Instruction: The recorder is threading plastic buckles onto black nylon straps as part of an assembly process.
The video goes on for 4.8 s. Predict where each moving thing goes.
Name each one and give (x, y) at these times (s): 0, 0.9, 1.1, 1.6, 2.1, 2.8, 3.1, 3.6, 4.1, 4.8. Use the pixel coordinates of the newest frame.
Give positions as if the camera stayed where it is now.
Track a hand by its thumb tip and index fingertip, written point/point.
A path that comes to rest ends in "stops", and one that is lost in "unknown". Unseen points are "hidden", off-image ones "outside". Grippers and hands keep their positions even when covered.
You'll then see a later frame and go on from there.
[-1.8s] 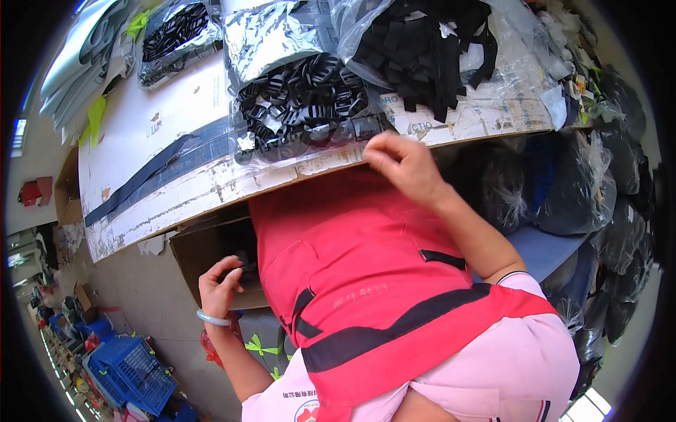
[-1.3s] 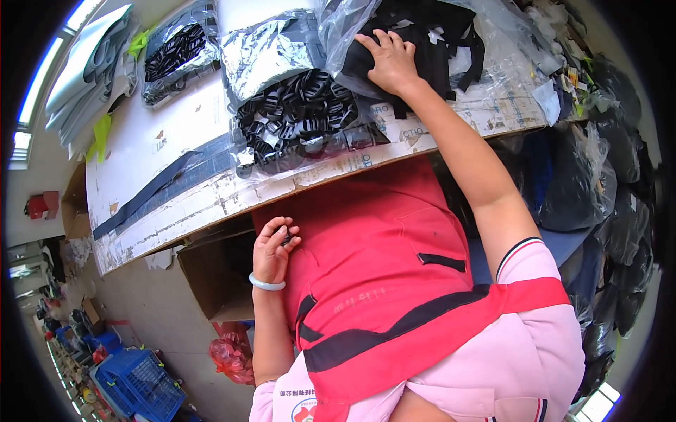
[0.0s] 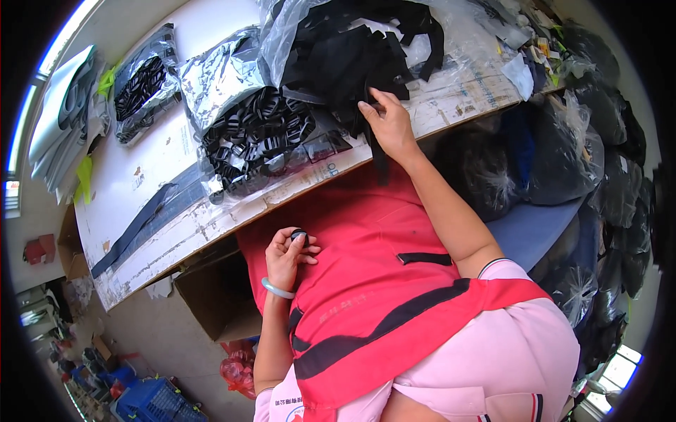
black plastic buckle: (299, 236) (296, 227) (297, 226) (301, 225) (298, 215) (295, 220) (297, 220) (302, 226) (309, 245) hidden
short black nylon strap: (375, 142) (397, 163) (372, 179) (326, 236) (318, 224) (314, 234) (307, 231) (306, 236) (307, 241) hidden
left hand: (300, 236)/(301, 232) (298, 228)/(293, 225) (301, 226)/(297, 223) (309, 231)/(304, 220) (300, 223)/(295, 213) (295, 226)/(301, 218) (294, 225)/(295, 217) (300, 237)/(295, 226) (306, 252)/(302, 243) (222, 291)/(213, 279)
right hand: (363, 106)/(373, 92) (399, 161)/(400, 162) (382, 179)/(380, 175) (321, 227)/(323, 232) (312, 211)/(316, 215) (304, 223)/(304, 220) (313, 234)/(326, 239) (306, 219)/(309, 224) (306, 216)/(310, 220) (302, 245)/(304, 245)

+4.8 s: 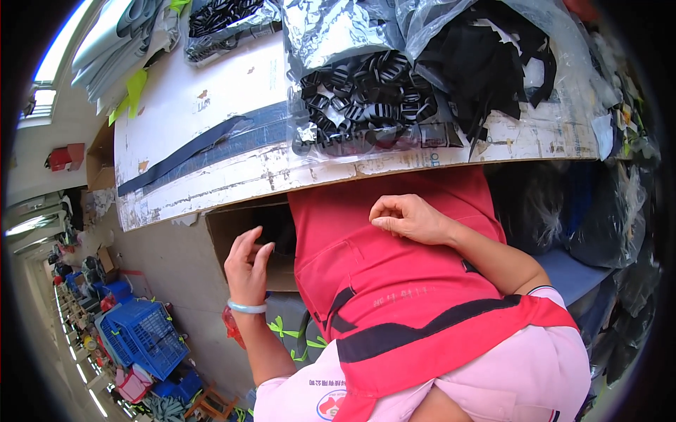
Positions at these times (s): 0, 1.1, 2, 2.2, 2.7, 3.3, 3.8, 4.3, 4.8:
handful of black plastic buckles: hidden (338, 83) (367, 101) (359, 105) (378, 197) (372, 217) (377, 217) stops
black plastic buckle: hidden hidden hidden hidden (395, 165) (379, 186) (390, 184) (397, 187) (399, 192)
short black nylon strap: hidden hidden hidden hidden (477, 133) (477, 133) (462, 139) (446, 238) (423, 220)
left hand: (272, 246)/(266, 231) (351, 66)/(349, 64) (343, 74)/(365, 68) (339, 79)/(358, 77) (369, 160)/(388, 155) (372, 191)/(386, 195) (384, 189)/(394, 192) (395, 200)/(400, 195) (396, 205)/(397, 191)
right hand: (376, 223)/(376, 223) (382, 226)/(380, 221) (377, 129)/(380, 121) (380, 141)/(378, 130) (401, 173)/(399, 169) (484, 157)/(472, 148) (471, 158)/(467, 153) (423, 201)/(420, 197) (415, 183)/(409, 189)

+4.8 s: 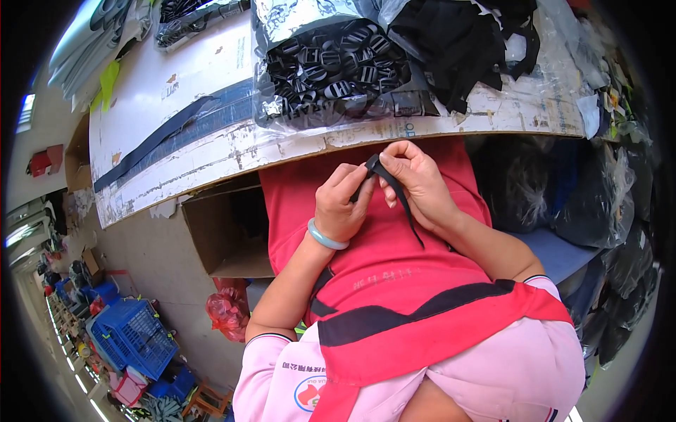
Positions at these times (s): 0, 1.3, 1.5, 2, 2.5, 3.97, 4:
handful of black plastic buckles: (355, 193) (356, 208) (353, 204) (346, 195) (339, 212) (328, 210) (328, 210)
black plastic buckle: (373, 166) (371, 177) (369, 167) (372, 172) (372, 200) hidden hidden
short black nylon strap: (399, 193) (379, 189) (379, 180) (375, 182) (367, 200) hidden hidden
left hand: (370, 179)/(371, 164) (365, 175)/(373, 172) (363, 170)/(367, 167) (368, 182)/(367, 169) (364, 208)/(368, 199) (318, 170)/(341, 177) (318, 171)/(341, 177)
right hand: (389, 154)/(384, 162) (381, 174)/(376, 167) (394, 180)/(388, 172) (381, 174)/(377, 156) (378, 181)/(375, 183) (315, 418)/(308, 408) (313, 387)/(299, 381)

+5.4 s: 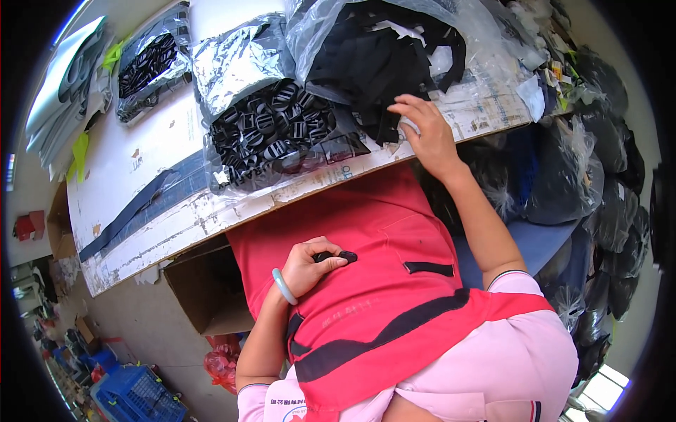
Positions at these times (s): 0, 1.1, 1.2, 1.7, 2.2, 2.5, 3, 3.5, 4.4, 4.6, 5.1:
handful of black plastic buckles: (324, 256) (318, 239) (312, 237) (299, 227) (305, 240) (303, 242) (293, 239) (293, 263) (281, 276) (295, 259) (290, 252)
black plastic buckle: (348, 256) (342, 233) (338, 229) (322, 208) (321, 212) (316, 214) (316, 219) (321, 252) hidden hidden hidden
short black nylon strap: hidden hidden (405, 116) (360, 239) (344, 227) (323, 221) (325, 232) (319, 248) hidden hidden hidden
left hand: (345, 262)/(342, 256) (340, 239)/(339, 236) (337, 235)/(336, 233) (318, 217)/(316, 214) (316, 223)/(313, 215) (306, 214)/(311, 211) (312, 225)/(309, 219) (321, 257)/(316, 250) (300, 279)/(281, 247) (319, 262)/(306, 227) (295, 229)/(295, 229)
right hand: (400, 132)/(394, 118) (395, 127)/(392, 119) (404, 115)/(402, 106) (335, 216)/(339, 226) (328, 205)/(320, 206) (326, 224)/(326, 217) (321, 221)/(330, 228) (324, 232)/(325, 231) (293, 271)/(290, 266) (306, 254)/(306, 253) (341, 213)/(341, 211)

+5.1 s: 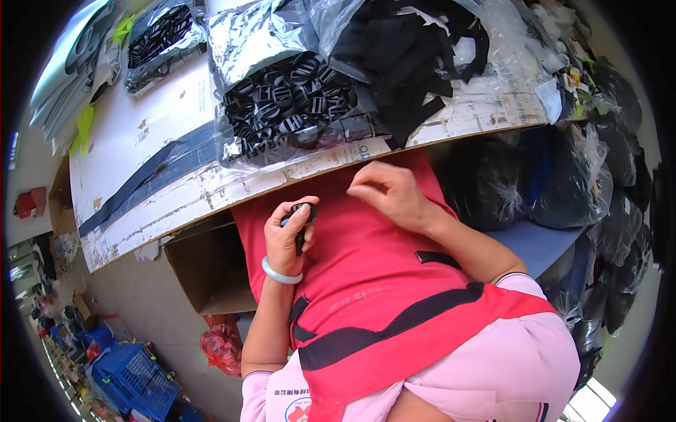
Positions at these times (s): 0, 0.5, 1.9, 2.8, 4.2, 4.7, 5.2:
handful of black plastic buckles: (299, 231) (305, 222) (317, 233) (306, 228) (275, 276) (230, 310) hidden
black plastic buckle: (304, 210) (317, 209) (329, 205) (335, 208) (305, 264) (254, 296) (288, 287)
short black nylon strap: (419, 115) (406, 124) (356, 224) (342, 216) (309, 244) (252, 278) (285, 266)
left hand: (306, 208)/(306, 207) (328, 211)/(326, 211) (322, 203)/(328, 200) (325, 215)/(326, 209) (297, 268)/(298, 258) (251, 300)/(251, 292) (277, 292)/(278, 284)
right hand: (357, 194)/(356, 192) (417, 128)/(418, 118) (335, 206)/(334, 204) (341, 202)/(338, 201) (319, 223)/(323, 220) (314, 223)/(313, 225) (289, 259)/(293, 261)

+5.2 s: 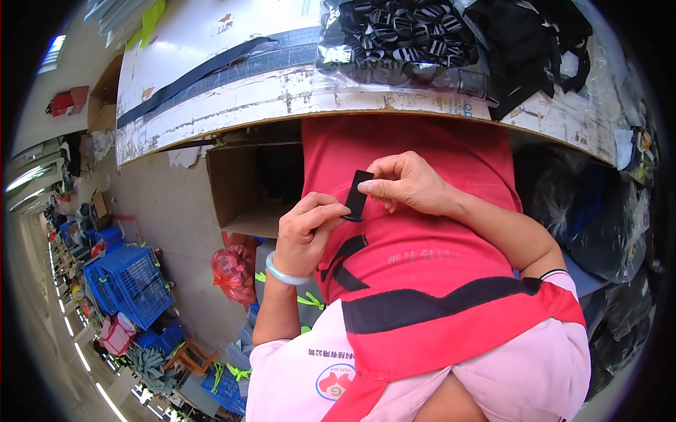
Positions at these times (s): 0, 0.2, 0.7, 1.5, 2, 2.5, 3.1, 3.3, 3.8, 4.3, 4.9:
handful of black plastic buckles: hidden hidden hidden (388, 178) (397, 158) (402, 157) (397, 171) (402, 165) (393, 157) (390, 172) (384, 184)
black plastic buckle: (351, 217) (290, 214) hidden hidden hidden hidden hidden hidden hidden hidden hidden
short black nylon strap: (358, 194) (310, 203) hidden hidden hidden hidden hidden hidden hidden hidden hidden
black plastic buckle: hidden hidden hidden (396, 150) (423, 149) (429, 145) (426, 143) (422, 143) (426, 144) (427, 166) (420, 184)
short black nylon strap: hidden hidden hidden (516, 101) (506, 112) (462, 194) (451, 173) (435, 151) (428, 155) (428, 171) (425, 164)
left hand: (335, 220)/(342, 211) (280, 220)/(280, 204) (385, 162)/(399, 148) (395, 154)/(407, 160) (422, 156)/(420, 164) (424, 156)/(425, 149) (417, 148)/(420, 149) (416, 138)/(422, 143) (418, 154)/(419, 142) (419, 173)/(424, 161) (407, 184)/(414, 176)
right hand: (364, 187)/(366, 192) (373, 175)/(368, 172) (386, 182)/(384, 182) (503, 132)/(508, 118) (504, 133)/(504, 118) (442, 158)/(439, 171) (438, 143)/(430, 140) (443, 151)/(442, 143) (433, 147)/(437, 156) (433, 149)/(431, 154) (427, 151)/(424, 152)

